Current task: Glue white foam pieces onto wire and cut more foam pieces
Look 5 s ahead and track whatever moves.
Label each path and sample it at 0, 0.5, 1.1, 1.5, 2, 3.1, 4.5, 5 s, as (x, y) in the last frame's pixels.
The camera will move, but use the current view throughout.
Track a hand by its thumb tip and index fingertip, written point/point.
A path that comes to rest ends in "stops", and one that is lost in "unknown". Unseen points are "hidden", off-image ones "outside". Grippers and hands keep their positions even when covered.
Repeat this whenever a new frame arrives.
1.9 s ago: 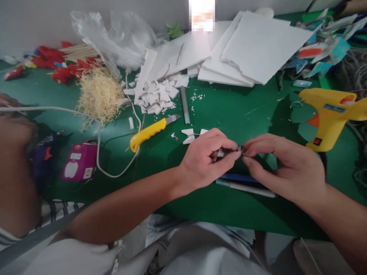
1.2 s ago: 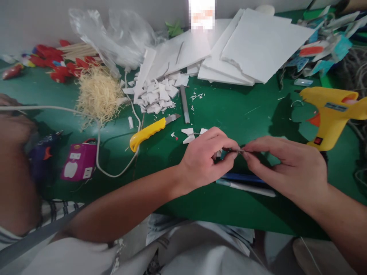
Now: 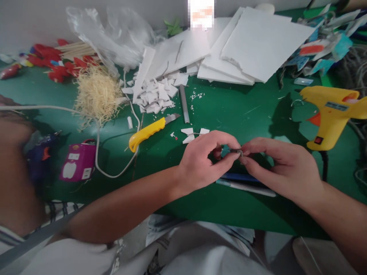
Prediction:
left hand: (236, 152)/(237, 151) (236, 153)/(238, 156) (235, 155)/(247, 156) (238, 154)/(242, 149) (235, 152)/(238, 152) (227, 143)/(229, 147) (238, 146)/(240, 148) (243, 149)/(243, 151)
right hand: (243, 156)/(243, 161) (243, 158)/(242, 163) (243, 154)/(243, 155) (243, 154)/(245, 154) (242, 156)/(243, 157) (250, 147)/(249, 147) (248, 148)/(244, 152) (247, 148)/(240, 153)

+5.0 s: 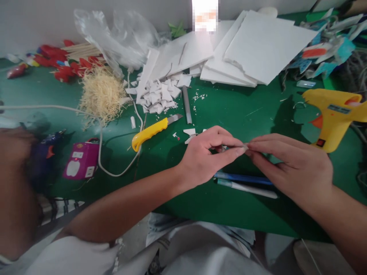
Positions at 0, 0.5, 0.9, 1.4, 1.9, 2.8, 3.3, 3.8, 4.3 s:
left hand: (245, 150)/(245, 152) (245, 150)/(245, 153) (243, 150)/(245, 151) (234, 151)/(243, 151) (238, 154)/(240, 156) (243, 151)/(240, 154) stops
right hand: (249, 149)/(242, 154) (249, 151)/(237, 158) (247, 151)/(238, 157) (247, 154)/(246, 163) (246, 156)/(250, 164) (249, 152)/(248, 158) (246, 155)/(247, 161) stops

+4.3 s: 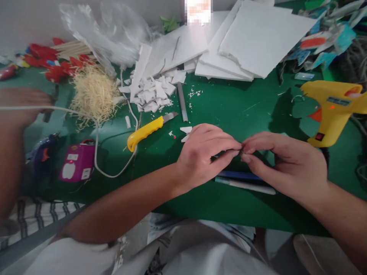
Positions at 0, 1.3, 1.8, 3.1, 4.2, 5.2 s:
wire strung with white foam pieces: (216, 151) (214, 147) (215, 149) (219, 151) (206, 138) (203, 132)
left hand: (237, 148)/(241, 153) (236, 145)/(238, 149) (238, 148)/(238, 151) (232, 148)/(235, 155) (203, 145)/(220, 124) (196, 129)/(205, 109)
right hand: (244, 153)/(244, 159) (248, 155)/(251, 157) (242, 151)/(245, 155) (260, 149)/(272, 154) (207, 140)/(210, 125) (203, 134)/(204, 128)

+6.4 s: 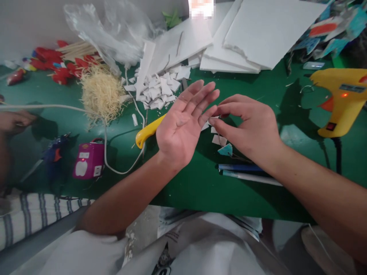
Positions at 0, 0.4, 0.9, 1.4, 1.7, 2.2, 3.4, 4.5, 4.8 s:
left hand: (190, 106)/(207, 84) (198, 110)/(215, 81) (192, 107)/(200, 92) (208, 125)/(221, 106) (208, 126)/(219, 108) (205, 124)/(219, 109) (197, 121)/(215, 107) (200, 124)/(211, 123) (201, 124)/(213, 120)
right hand: (211, 119)/(207, 120) (213, 118)/(210, 123) (221, 111)/(217, 118) (234, 104)/(227, 95) (223, 120)/(221, 107) (219, 123)/(216, 117) (225, 126)/(212, 124) (225, 126)/(215, 128) (224, 126)/(214, 128)

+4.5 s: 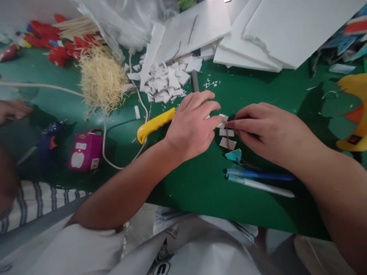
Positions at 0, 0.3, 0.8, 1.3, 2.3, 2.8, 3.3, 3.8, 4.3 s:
wire strung with white foam pieces: (222, 122) (223, 122) (223, 122) (225, 125) (224, 121) (223, 120) (223, 120) (226, 119) (229, 115)
left hand: (210, 124)/(221, 123) (210, 123)/(223, 120) (210, 124)/(226, 118) (212, 128)/(236, 112) (207, 124)/(222, 109) (206, 125)/(221, 106) (200, 126)/(208, 100) (200, 126)/(208, 107) (204, 123)/(210, 104)
right hand: (237, 129)/(224, 129) (235, 129)/(223, 129) (236, 129)/(223, 128) (235, 128)/(244, 135) (264, 129)/(262, 124) (262, 126)/(260, 125) (269, 122)/(269, 127) (277, 114)/(270, 112) (293, 92)/(279, 75)

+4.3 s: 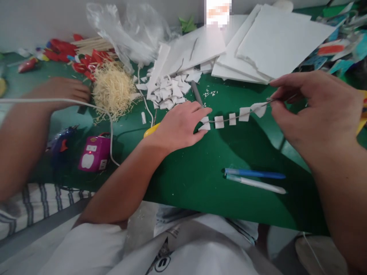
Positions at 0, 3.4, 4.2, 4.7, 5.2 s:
left hand: (203, 127)/(209, 111) (180, 100)/(190, 88) (185, 119)/(185, 116) (174, 100)/(171, 89) (187, 110)/(185, 106)

